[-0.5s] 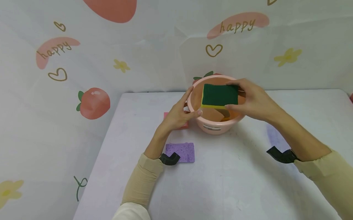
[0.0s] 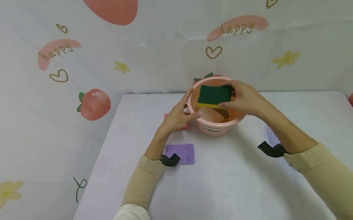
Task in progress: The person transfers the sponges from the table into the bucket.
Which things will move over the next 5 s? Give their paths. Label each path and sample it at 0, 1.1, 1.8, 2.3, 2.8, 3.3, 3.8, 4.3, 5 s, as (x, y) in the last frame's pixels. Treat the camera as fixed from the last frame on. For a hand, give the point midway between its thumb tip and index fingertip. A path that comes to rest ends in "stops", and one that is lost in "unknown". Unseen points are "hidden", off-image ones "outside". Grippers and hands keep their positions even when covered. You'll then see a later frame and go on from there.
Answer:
green and yellow sponge: (215, 97) (216, 104) stops
left hand: (196, 101) (196, 100) (196, 100) (192, 100) (186, 107) (178, 111) (169, 113) (167, 117) (167, 121)
right hand: (220, 96) (218, 91) (219, 92) (226, 91) (237, 91) (245, 91) (246, 97) stops

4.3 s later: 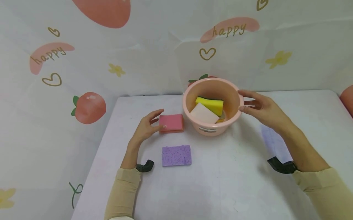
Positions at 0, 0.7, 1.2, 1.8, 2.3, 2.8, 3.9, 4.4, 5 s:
pink sponge: (171, 123) (171, 123) (170, 123) (170, 122) (168, 123) (166, 123) (165, 114) (169, 110) (176, 105)
left hand: (162, 119) (163, 123) (162, 123) (161, 122) (159, 121) (157, 119) (154, 109) (158, 104) (165, 99)

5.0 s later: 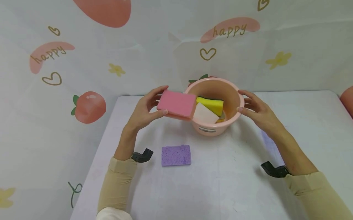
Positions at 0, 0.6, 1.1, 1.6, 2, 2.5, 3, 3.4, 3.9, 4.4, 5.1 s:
pink sponge: (176, 105) (188, 100) (196, 98) (202, 98) (207, 99) (214, 99) (218, 102) (218, 114) stops
left hand: (165, 99) (176, 96) (185, 94) (191, 94) (198, 95) (206, 96) (211, 99) (211, 101) (209, 104) (197, 104) (182, 111)

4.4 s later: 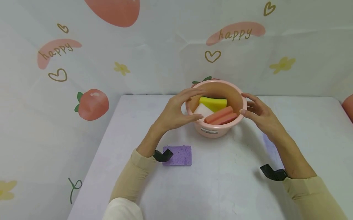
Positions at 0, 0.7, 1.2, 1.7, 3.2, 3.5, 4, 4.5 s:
left hand: (202, 105) (187, 111) (178, 119) (172, 129) (167, 151) (167, 154) (169, 155) (169, 157)

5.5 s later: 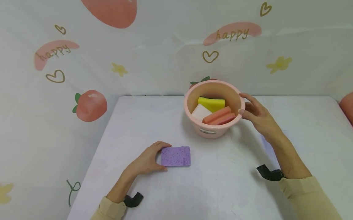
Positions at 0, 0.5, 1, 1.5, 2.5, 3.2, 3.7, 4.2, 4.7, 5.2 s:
purple sponge: (176, 156) (176, 155) (175, 154) (176, 155) (176, 149) (178, 144) (179, 140) (180, 134) (180, 128) (181, 121)
left hand: (167, 159) (167, 156) (166, 153) (166, 153) (164, 148) (166, 143) (166, 138) (167, 132) (166, 126) (167, 118)

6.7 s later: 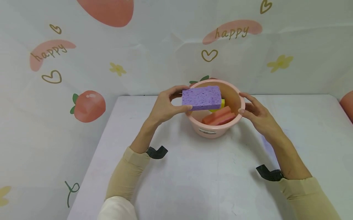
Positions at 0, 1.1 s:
purple sponge: (202, 98) (216, 93)
left hand: (188, 97) (204, 94)

